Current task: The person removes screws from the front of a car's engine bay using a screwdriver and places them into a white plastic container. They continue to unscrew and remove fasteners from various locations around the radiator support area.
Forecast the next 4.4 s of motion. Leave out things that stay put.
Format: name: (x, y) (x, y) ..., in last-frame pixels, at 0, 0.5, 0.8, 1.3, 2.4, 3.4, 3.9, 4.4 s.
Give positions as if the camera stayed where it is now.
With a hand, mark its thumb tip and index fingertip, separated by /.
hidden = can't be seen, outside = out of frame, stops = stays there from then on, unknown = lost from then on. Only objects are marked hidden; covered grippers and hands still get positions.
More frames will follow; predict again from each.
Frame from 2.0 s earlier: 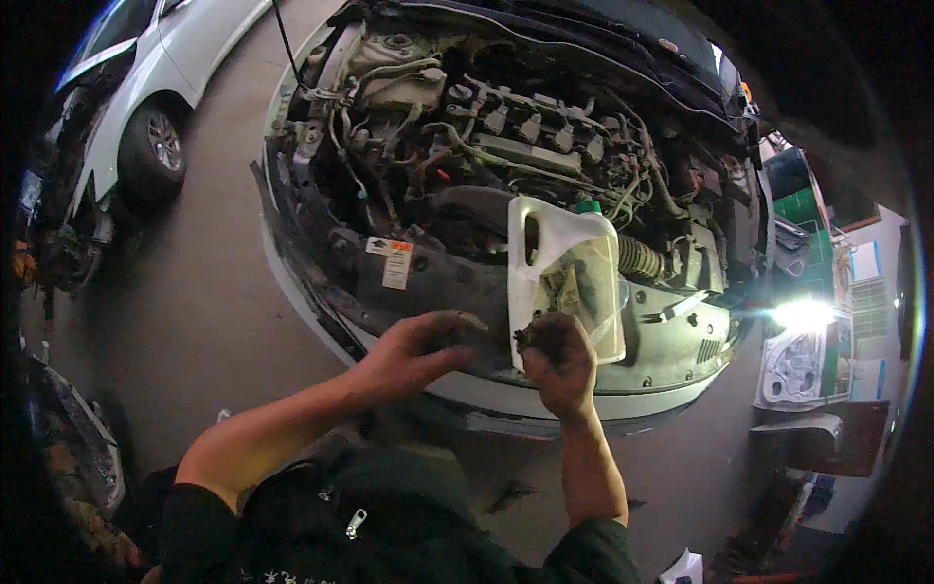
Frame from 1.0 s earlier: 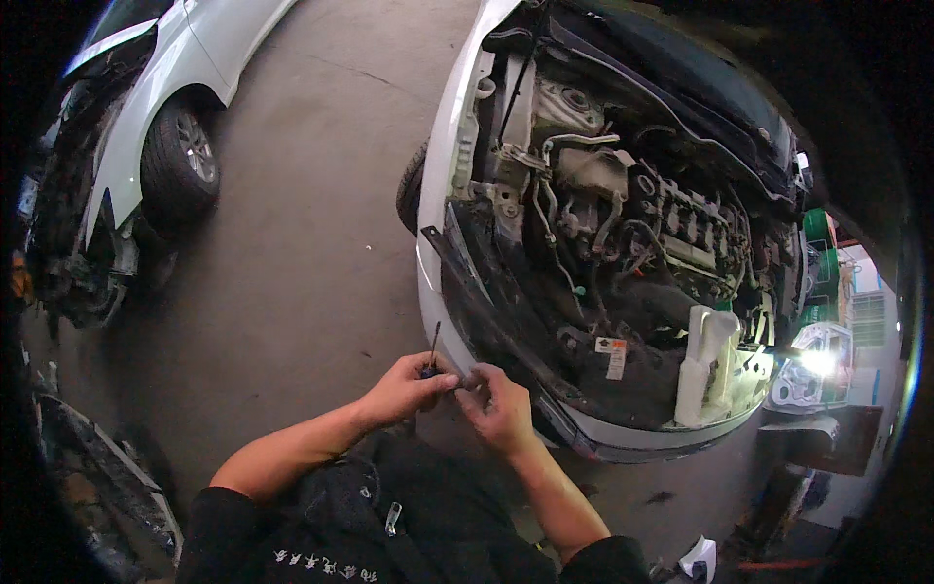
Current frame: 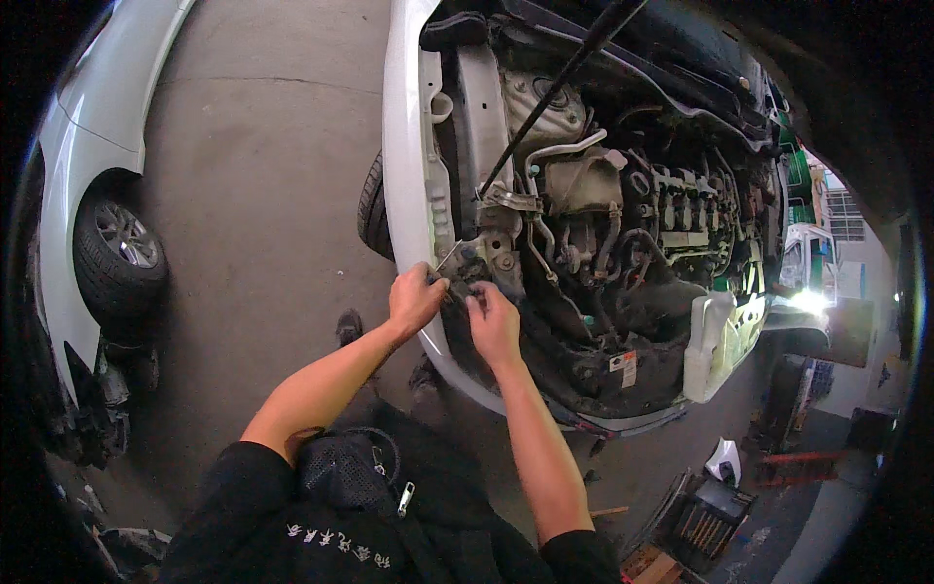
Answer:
small screwdriver with dark handle: (438, 269) (444, 268) (449, 269) (452, 275) (459, 278) (460, 277) (460, 268) (458, 266)
long black rubber seal strip: (470, 333) hidden hidden hidden (497, 353) (499, 345) stops
right hand: (472, 301)/(477, 291) (462, 288)/(466, 279) (459, 287)/(466, 281) (461, 286)/(467, 280) (465, 284)/(468, 280) (464, 278)/(473, 274) (474, 281)/(480, 277) (462, 284)/(473, 279)

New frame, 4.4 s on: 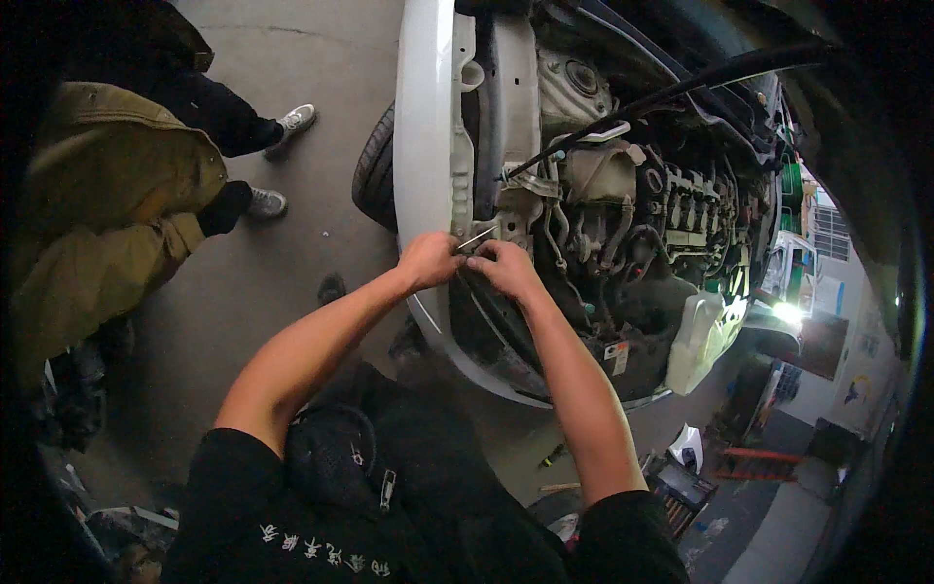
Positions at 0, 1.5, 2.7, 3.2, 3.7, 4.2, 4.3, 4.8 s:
small screwdriver with dark handle: (467, 244) (473, 247) (491, 264) (489, 276) (484, 270) hidden hidden hidden
left hand: (463, 260)/(452, 256) (462, 265)/(451, 265) (462, 298)/(449, 281) (474, 275)/(455, 260) (473, 269)/(456, 259) (473, 273)/(460, 265) (474, 273)/(460, 265) (467, 275)/(459, 270)
right hand: (470, 263)/(480, 258) (467, 266)/(478, 268) (492, 271)/(497, 280) (493, 278)/(508, 293) (487, 272)/(505, 286) (499, 278)/(502, 280) stops

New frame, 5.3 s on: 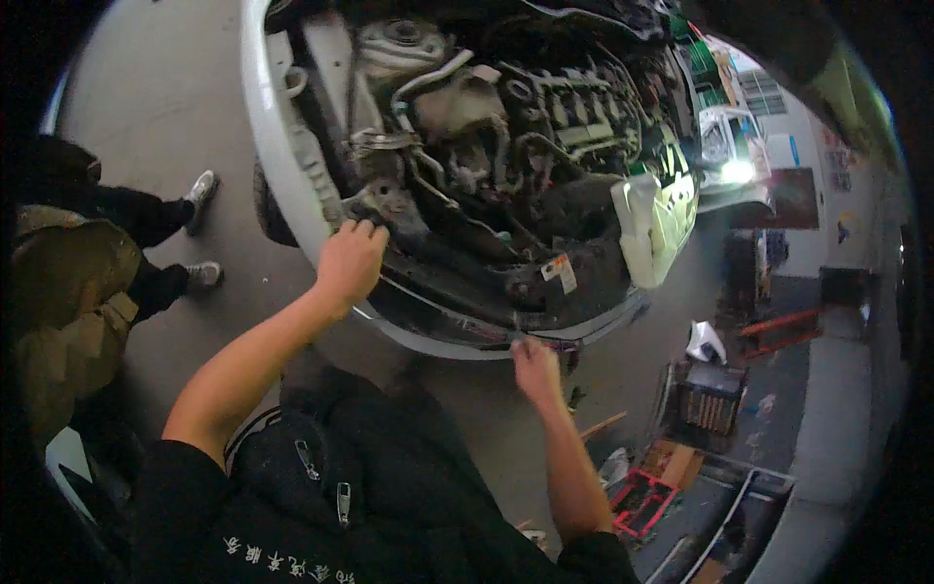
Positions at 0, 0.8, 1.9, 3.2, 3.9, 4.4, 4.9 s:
small screwdriver with dark handle: (518, 334) (575, 369) (586, 313) (660, 280) (659, 284) hidden hidden
long black rubber seal strip: (409, 291) (489, 316) stops
left hand: (381, 258)/(382, 245) (509, 325)/(520, 306) (516, 333)/(511, 319) (621, 252)/(617, 250) (652, 242)/(644, 241) (668, 288)/(663, 283) (634, 308)/(624, 305)
right hand: (516, 340)/(521, 350) (575, 378)/(575, 372) (598, 323)/(589, 318) (661, 287)/(662, 286) (660, 290)/(659, 289) (668, 292)/(667, 279) (666, 266)/(665, 255)

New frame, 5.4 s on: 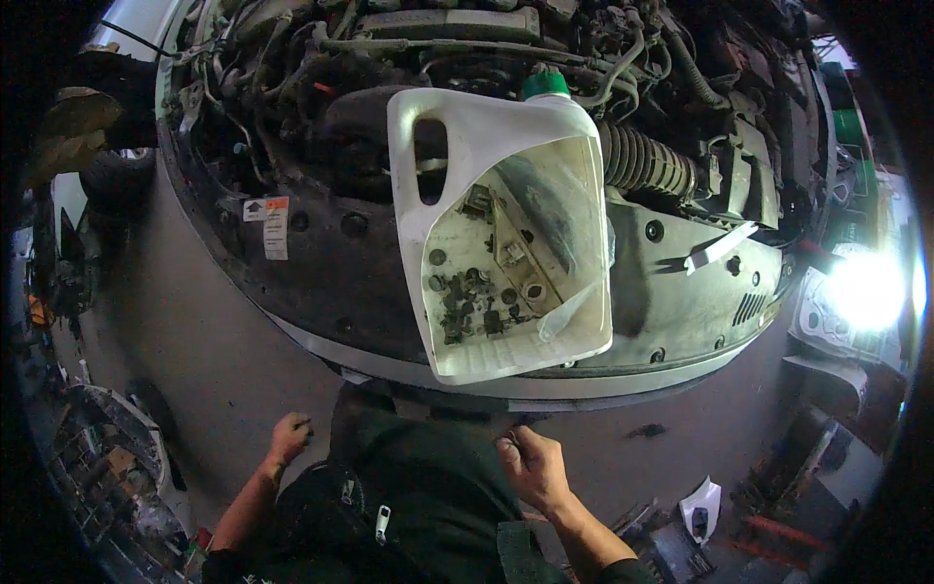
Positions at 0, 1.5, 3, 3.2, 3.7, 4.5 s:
small screwdriver with dark handle: hidden hidden hidden (405, 439) (295, 367) (403, 363)
small black plastic clip: hidden hidden (430, 457) (359, 437) hidden hidden
left hand: (307, 425)/(309, 422) (471, 253)/(495, 222) (412, 471)/(428, 451) (347, 442)/(364, 441) (282, 367)/(291, 374) (330, 318)/(341, 301)
right hand: (508, 441)/(511, 443) (263, 479)/(254, 476) (529, 470)/(525, 471) (426, 459)/(429, 445) (289, 373)/(291, 369) (391, 372)/(402, 352)

